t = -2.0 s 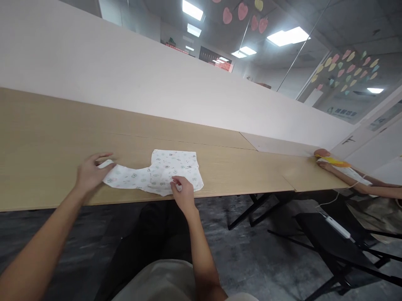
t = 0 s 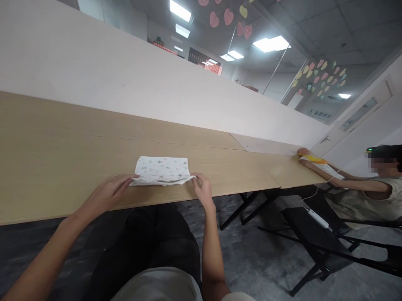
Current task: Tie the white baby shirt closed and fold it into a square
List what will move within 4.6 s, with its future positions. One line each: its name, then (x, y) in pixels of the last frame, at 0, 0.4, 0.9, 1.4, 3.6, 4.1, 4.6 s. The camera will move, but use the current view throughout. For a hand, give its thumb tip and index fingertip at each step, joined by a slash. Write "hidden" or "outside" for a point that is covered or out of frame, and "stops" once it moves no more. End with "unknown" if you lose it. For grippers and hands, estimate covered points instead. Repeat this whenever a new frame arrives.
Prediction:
left hand: (131, 182)/(140, 178) (142, 157)/(142, 162) (143, 164)/(141, 165) (143, 164)/(140, 166) (122, 158)/(113, 158) (107, 158)/(99, 158) unknown
right hand: (194, 177)/(189, 175) (188, 162)/(186, 161) (185, 164)/(183, 163) (185, 164)/(184, 164) (200, 160)/(204, 160) (209, 161)/(209, 163) (192, 155)/(189, 153)

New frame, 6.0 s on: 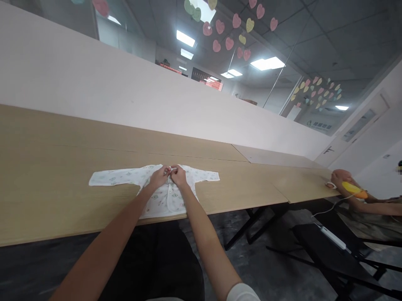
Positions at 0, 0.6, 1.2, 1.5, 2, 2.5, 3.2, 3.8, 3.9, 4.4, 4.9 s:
left hand: (171, 171)/(170, 171) (171, 180)/(169, 181) (168, 181)/(168, 183) (170, 180)/(168, 182) (171, 180)/(170, 183) (171, 189)/(169, 191) (171, 188)/(169, 191) (170, 187)/(169, 190) (170, 187)/(169, 190) (170, 187)/(169, 189) (174, 186)/(173, 190)
right hand: (174, 173)/(170, 167) (174, 174)/(172, 171) (173, 183)/(169, 178) (173, 182)/(171, 177) (174, 177)/(173, 174) (175, 180)/(175, 176) (175, 191)/(171, 185) (172, 191)/(170, 184) (171, 190)/(170, 184) (170, 189)/(170, 184) (165, 193)/(169, 185)

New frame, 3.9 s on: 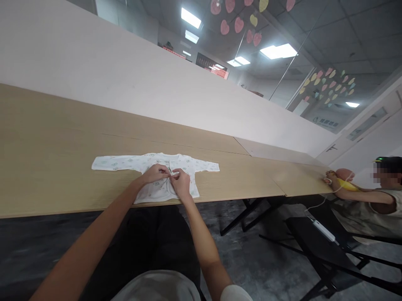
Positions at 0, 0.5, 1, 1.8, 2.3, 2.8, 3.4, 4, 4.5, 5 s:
left hand: (171, 175)/(170, 177) (171, 174)/(170, 177) (175, 174)/(173, 177) (169, 160)/(171, 159) (169, 160)/(171, 160) (169, 160)/(171, 160) (169, 160)/(170, 160) (166, 159)/(167, 161) (163, 165)/(166, 167) (171, 169)/(171, 169)
right hand: (171, 178)/(171, 172) (171, 177)/(171, 172) (166, 180)/(170, 173) (172, 164)/(172, 162) (176, 161)/(172, 163) (173, 162)/(170, 162) (171, 161)/(170, 163) (173, 161)/(170, 163) (168, 164)/(169, 166) (175, 169)/(172, 164)

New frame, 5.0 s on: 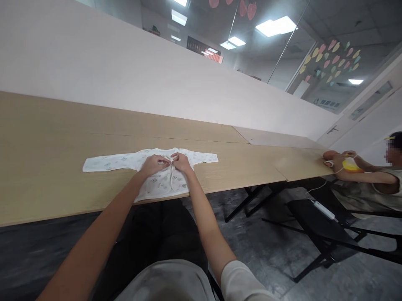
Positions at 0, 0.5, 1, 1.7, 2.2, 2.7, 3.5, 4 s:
left hand: (169, 164)/(170, 163) (169, 161)/(168, 161) (168, 162)/(166, 160) (169, 160)/(167, 156) (168, 161)/(169, 162) (165, 165)/(165, 165) (167, 174)/(169, 174) (166, 174)/(167, 174)
right hand: (173, 163)/(170, 158) (172, 161)/(169, 156) (169, 163)/(167, 159) (169, 162)/(168, 158) (171, 164)/(172, 160) (171, 164)/(167, 164) (170, 172)/(164, 168) (170, 171)/(166, 166)

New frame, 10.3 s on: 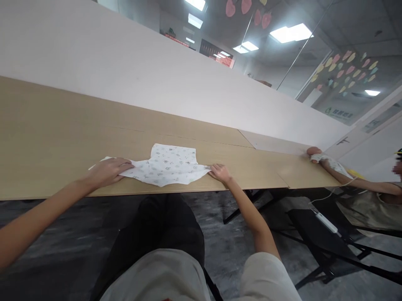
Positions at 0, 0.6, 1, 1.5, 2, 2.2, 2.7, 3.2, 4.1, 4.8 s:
left hand: (125, 171)/(131, 167) (106, 170)/(112, 158) (104, 169)/(107, 158) (104, 168)/(107, 158) unknown
right hand: (209, 171)/(210, 172) (224, 172)/(221, 166) (227, 170)/(225, 163) (232, 164)/(227, 164) (225, 168)/(222, 166) (226, 168)/(222, 165) (226, 169)/(223, 166) (226, 169)/(223, 166) (226, 165)/(221, 163) (165, 170)/(161, 165)

